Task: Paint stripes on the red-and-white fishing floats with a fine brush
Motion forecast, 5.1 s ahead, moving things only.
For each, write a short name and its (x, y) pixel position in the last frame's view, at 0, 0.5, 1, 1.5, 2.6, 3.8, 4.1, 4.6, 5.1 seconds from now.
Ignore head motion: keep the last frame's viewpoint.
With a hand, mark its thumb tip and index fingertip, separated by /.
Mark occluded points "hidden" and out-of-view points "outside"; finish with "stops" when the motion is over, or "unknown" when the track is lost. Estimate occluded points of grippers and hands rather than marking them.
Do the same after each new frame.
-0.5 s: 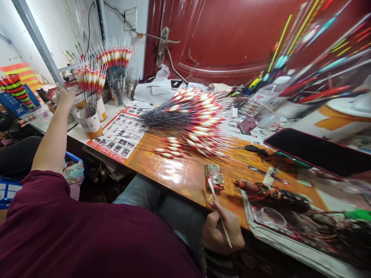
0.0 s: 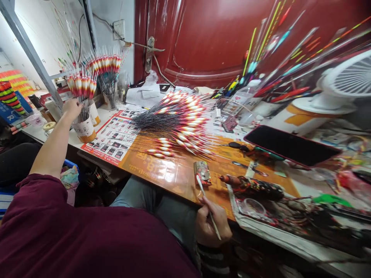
fine paint brush: (208, 206) (208, 206) (207, 204) (218, 204) (215, 195) (197, 176) (197, 178) stops
red-and-white fishing float: (153, 154) (153, 154) (153, 154) (153, 154) (153, 154) (175, 167) (175, 170) stops
left hand: (85, 104)/(82, 106) (93, 107)/(85, 113) (152, 161)/(144, 161) (155, 161)/(150, 161) (154, 135)/(152, 136) (161, 155)/(160, 156) (162, 156)/(160, 158) (163, 159)/(161, 159) (158, 157)/(156, 158)
right hand: (203, 204)/(200, 199) (203, 204)/(202, 198) (205, 208)/(202, 197) (217, 207)/(209, 200) (212, 197)/(205, 191) (190, 178)/(190, 172) (190, 179)/(189, 174) stops

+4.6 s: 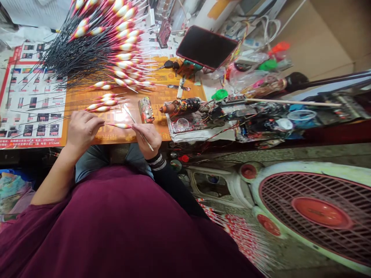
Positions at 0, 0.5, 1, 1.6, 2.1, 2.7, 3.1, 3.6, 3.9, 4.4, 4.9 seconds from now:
fine paint brush: (139, 127) (140, 127) (149, 137) (143, 140) (130, 142) (150, 136) (149, 134) stops
red-and-white fishing float: (121, 125) (122, 125) (131, 110) stops
left hand: (104, 122)/(103, 122) (98, 122)/(96, 123) (107, 116)/(105, 116) (110, 115)/(109, 116) (112, 117)/(110, 119) (111, 116)/(109, 117) stops
right hand: (135, 131)/(131, 127) (136, 131)/(133, 127) (145, 144)/(143, 137) (140, 146)/(136, 138) (129, 147)/(124, 139) (146, 142)/(143, 134) (146, 139)/(142, 131) (144, 139)/(141, 131) (146, 139)/(144, 130) (144, 139)/(141, 130) (145, 140)/(141, 132)

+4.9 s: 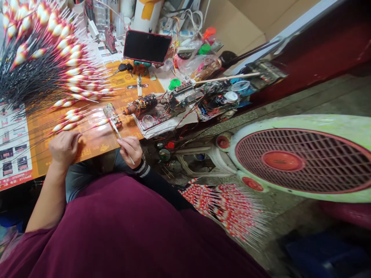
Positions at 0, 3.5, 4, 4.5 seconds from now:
fine paint brush: (122, 141) (274, 94) (269, 103) hidden
red-and-white fishing float: (102, 122) hidden hidden (83, 122)
red-and-white fishing float: (70, 127) hidden hidden (91, 125)
right hand: (121, 148)/(115, 141) (284, 81)/(261, 89) (275, 101)/(263, 97) unknown

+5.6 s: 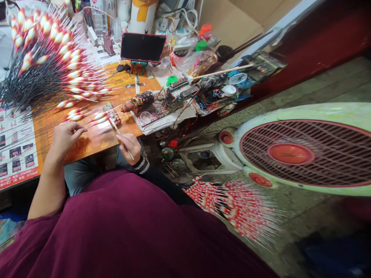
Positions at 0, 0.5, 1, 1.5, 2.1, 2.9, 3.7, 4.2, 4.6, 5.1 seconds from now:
red-and-white fishing float: (100, 116) (100, 116) (101, 116) (101, 115) (101, 115) (74, 115) (88, 118) (95, 116) stops
red-and-white fishing float: (102, 120) (102, 121) (102, 120) (102, 120) (102, 120) (78, 119) hidden hidden hidden hidden
red-and-white fishing float: (76, 117) (76, 117) (76, 117) (76, 117) (76, 117) (58, 120) (97, 121) (102, 120) stops
left hand: (84, 130)/(83, 132) (84, 130)/(83, 132) (85, 129)/(85, 131) (85, 129)/(85, 130) (86, 128)/(86, 130) (48, 135)/(47, 138) (77, 130)/(77, 132) (82, 129)/(82, 131) stops

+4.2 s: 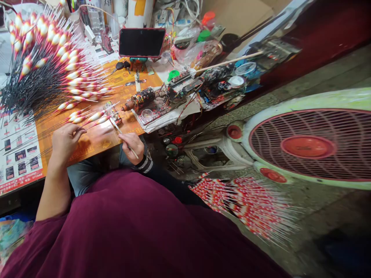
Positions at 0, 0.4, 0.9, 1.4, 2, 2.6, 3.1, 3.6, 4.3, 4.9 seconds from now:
red-and-white fishing float: (96, 117) (95, 117) (94, 118) (95, 116) (69, 120) (82, 121) (91, 117) stops
red-and-white fishing float: (103, 120) (102, 120) (102, 120) (102, 119) (79, 121) hidden hidden hidden hidden hidden
red-and-white fishing float: (78, 120) (78, 120) (78, 120) (78, 120) (87, 121) (96, 122) (102, 119) stops
left hand: (83, 130)/(83, 132) (83, 132)/(83, 133) (83, 131)/(83, 133) (83, 130)/(83, 132) (57, 132)/(56, 133) (74, 133)/(71, 135) (81, 132)/(79, 134) stops

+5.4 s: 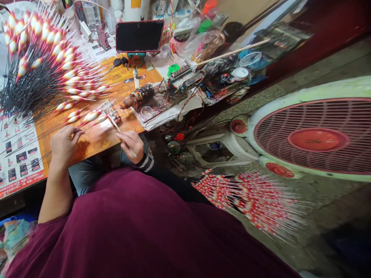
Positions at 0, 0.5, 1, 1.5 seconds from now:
fine paint brush: (122, 137) (122, 137) (126, 141) (126, 144)
red-and-white fishing float: (90, 116) (93, 116) (78, 115) (66, 124)
red-and-white fishing float: (101, 118) (99, 117) (83, 117) hidden
left hand: (82, 132)/(80, 134) (84, 130)/(82, 132) (66, 130)/(69, 132) (55, 136)/(57, 137)
right hand: (121, 142)/(114, 135) (122, 142)/(115, 134) (126, 144)/(119, 140) (127, 145)/(119, 142)

